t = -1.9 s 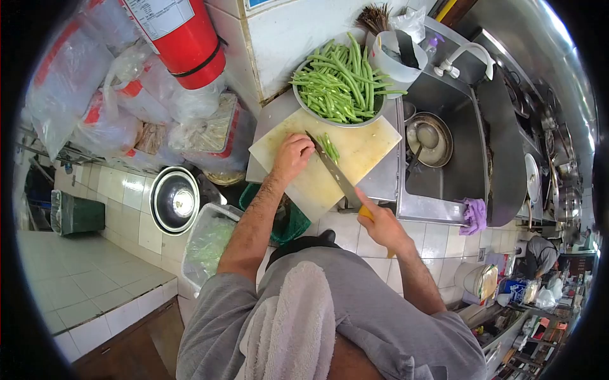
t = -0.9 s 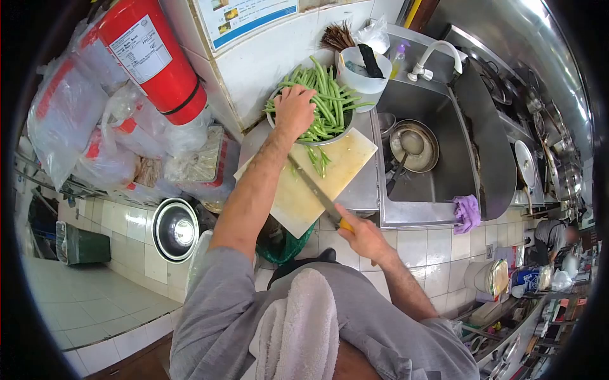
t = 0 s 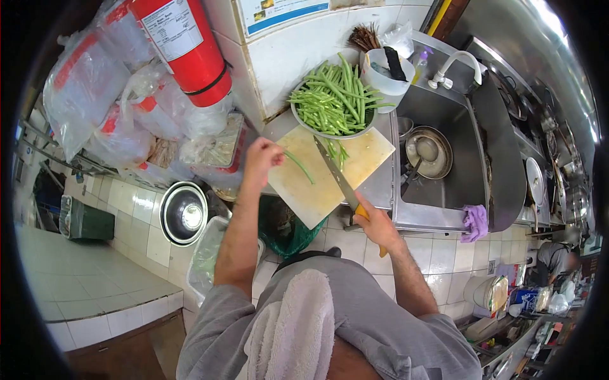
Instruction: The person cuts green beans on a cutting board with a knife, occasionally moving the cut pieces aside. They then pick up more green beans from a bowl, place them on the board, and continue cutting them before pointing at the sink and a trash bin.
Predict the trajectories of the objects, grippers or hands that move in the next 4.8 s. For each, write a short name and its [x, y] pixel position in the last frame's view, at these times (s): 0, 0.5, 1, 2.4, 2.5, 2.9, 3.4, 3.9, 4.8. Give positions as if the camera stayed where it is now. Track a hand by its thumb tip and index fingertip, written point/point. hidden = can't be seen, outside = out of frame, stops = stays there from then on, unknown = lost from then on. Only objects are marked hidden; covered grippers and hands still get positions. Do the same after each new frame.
green bean: [300, 165] [302, 179] [309, 168] [310, 161] [309, 161] [311, 159] [309, 159] [305, 157] [303, 157]
left hand: [279, 145]/[275, 145] [306, 180]/[306, 169] [312, 178]/[310, 172] [314, 168]/[312, 163] [315, 169]/[313, 163] [315, 168]/[314, 163] [313, 167]/[312, 162] [312, 165]/[311, 162] [310, 163]/[308, 159]
right hand: [355, 217]/[358, 190] [352, 222]/[353, 196] [352, 222]/[354, 194] [354, 224]/[353, 196] [355, 225]/[352, 197] [359, 233]/[355, 207] [356, 231]/[354, 204] [354, 231]/[351, 203] [349, 229]/[348, 200]

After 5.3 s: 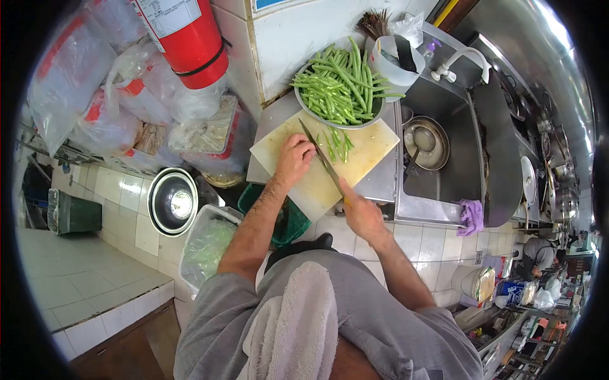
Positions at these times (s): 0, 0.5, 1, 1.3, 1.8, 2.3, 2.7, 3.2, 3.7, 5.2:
yellow-handled knife: [330, 171] [335, 174] [322, 160] [344, 186] [336, 173] [324, 157] [337, 173] [349, 177] [334, 169] [329, 177]
left hand: [312, 150]/[311, 146] [312, 151]/[310, 146] [312, 151]/[310, 147] [311, 148]/[308, 141] [312, 151]/[310, 145] [312, 152]/[310, 145] [311, 148]/[310, 143] [309, 145]/[310, 142] [309, 147]/[309, 144] [342, 63]/[350, 63]
right hand: [346, 206]/[344, 176] [350, 209]/[350, 180] [338, 196]/[335, 166] [362, 219]/[359, 190] [353, 209]/[351, 179] [341, 193]/[337, 164] [354, 206]/[351, 178] [364, 211]/[362, 183] [352, 202]/[348, 174] [351, 201]/[342, 176]

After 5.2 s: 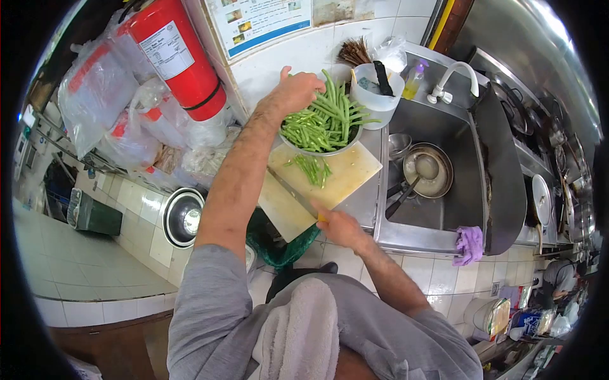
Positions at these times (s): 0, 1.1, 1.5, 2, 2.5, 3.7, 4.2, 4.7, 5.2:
yellow-handled knife: [302, 200] [311, 203] [306, 202] [304, 204] [306, 213] [304, 208] [309, 213] [303, 211] [297, 199]
green bean: hidden [279, 178] [279, 175] [277, 170] stops
left hand: [308, 95]/[316, 94] [288, 187]/[290, 182] [290, 187]/[289, 177] [292, 188]/[287, 178] [293, 189]/[290, 177] [291, 189]/[288, 176] [292, 189]/[288, 177] [287, 181]/[286, 176] [286, 180]/[285, 173]
right hand: [322, 224]/[315, 200] [320, 235]/[323, 207] [316, 236]/[316, 208] [313, 241]/[314, 212] [320, 257]/[318, 227] [314, 246]/[312, 217] [320, 250]/[320, 222] [311, 250]/[314, 221] [307, 234]/[308, 207]

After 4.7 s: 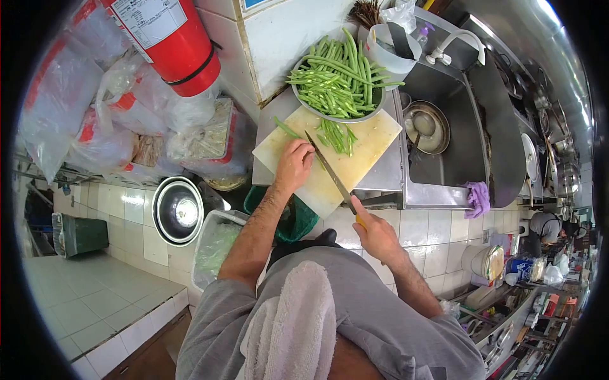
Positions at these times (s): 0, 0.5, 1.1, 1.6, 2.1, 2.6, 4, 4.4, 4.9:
yellow-handled knife: [341, 184] [330, 172] [346, 195] [335, 176] [321, 159] [330, 165] [324, 159] [325, 166] [332, 169]
left hand: [312, 153]/[311, 148] [311, 152]/[309, 144] [308, 150]/[308, 142] [310, 152]/[309, 146] [311, 153]/[310, 145] [313, 156]/[311, 145] [307, 148]/[305, 143] [306, 147]/[305, 142] [307, 147]/[303, 136]
right hand: [356, 225]/[356, 194] [346, 209]/[344, 179] [364, 233]/[363, 203] [350, 214]/[349, 183] [336, 196]/[335, 166] [344, 199]/[343, 169] [341, 196]/[340, 166] [341, 206]/[338, 175] [345, 204]/[346, 173]

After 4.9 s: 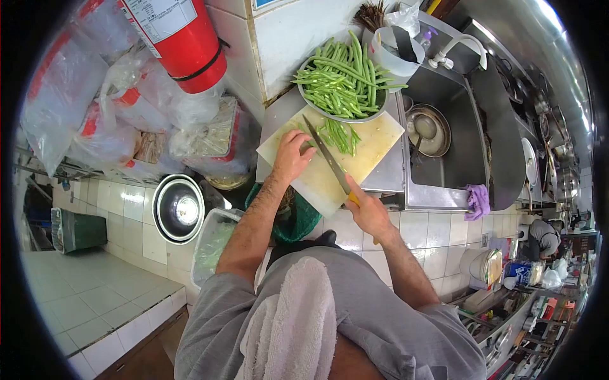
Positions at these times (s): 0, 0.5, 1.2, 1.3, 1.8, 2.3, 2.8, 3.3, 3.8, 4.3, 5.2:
yellow-handled knife: [336, 168] [334, 173] [336, 168] [332, 164] [327, 160] [331, 166] [333, 171] [335, 171] [317, 151] [353, 169] [368, 175]
left hand: [311, 147]/[307, 135] [311, 145]/[308, 138] [310, 145]/[309, 139] [309, 146]/[308, 138] [310, 146]/[308, 139] [310, 147]/[308, 138] [309, 147]/[309, 141] [307, 147]/[307, 142] [308, 147]/[309, 142] [314, 146]/[312, 138] [367, 79]/[372, 75]
right hand: [348, 203]/[349, 173] [348, 211]/[348, 180] [349, 205]/[350, 175] [345, 200]/[346, 169] [344, 196]/[342, 167] [346, 201]/[346, 172] [349, 208]/[348, 177] [351, 208]/[350, 178] [335, 187]/[332, 157] [362, 203]/[363, 173] [393, 203]/[386, 179]

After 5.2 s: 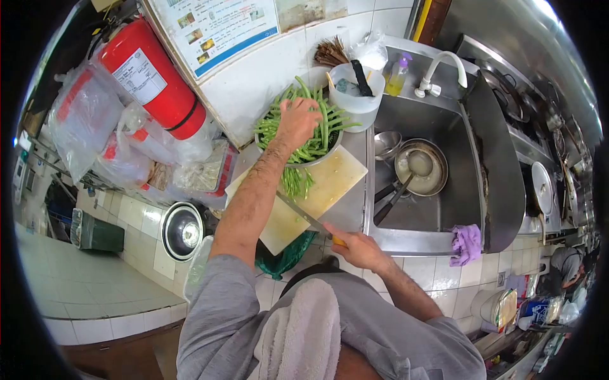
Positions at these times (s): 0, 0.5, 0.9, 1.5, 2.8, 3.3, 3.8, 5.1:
yellow-handled knife: [307, 218] [299, 206] [288, 214] [286, 220] [286, 217] [284, 226] [285, 219] [278, 205]
green bean: hidden [234, 159] [253, 190] [263, 188] stops
left hand: [313, 122]/[318, 117] [255, 156]/[263, 146] [267, 200]/[271, 195] [273, 201]/[273, 195] [273, 202]/[270, 192] [270, 198]/[269, 193] [268, 195]/[265, 187] [268, 193]/[264, 185]
right hand: [334, 247]/[327, 222] [319, 231]/[313, 206] [300, 243]/[299, 216] [299, 256]/[297, 226] [298, 256]/[298, 227] [296, 262]/[294, 233] [298, 252]/[296, 224] [290, 240]/[288, 212]

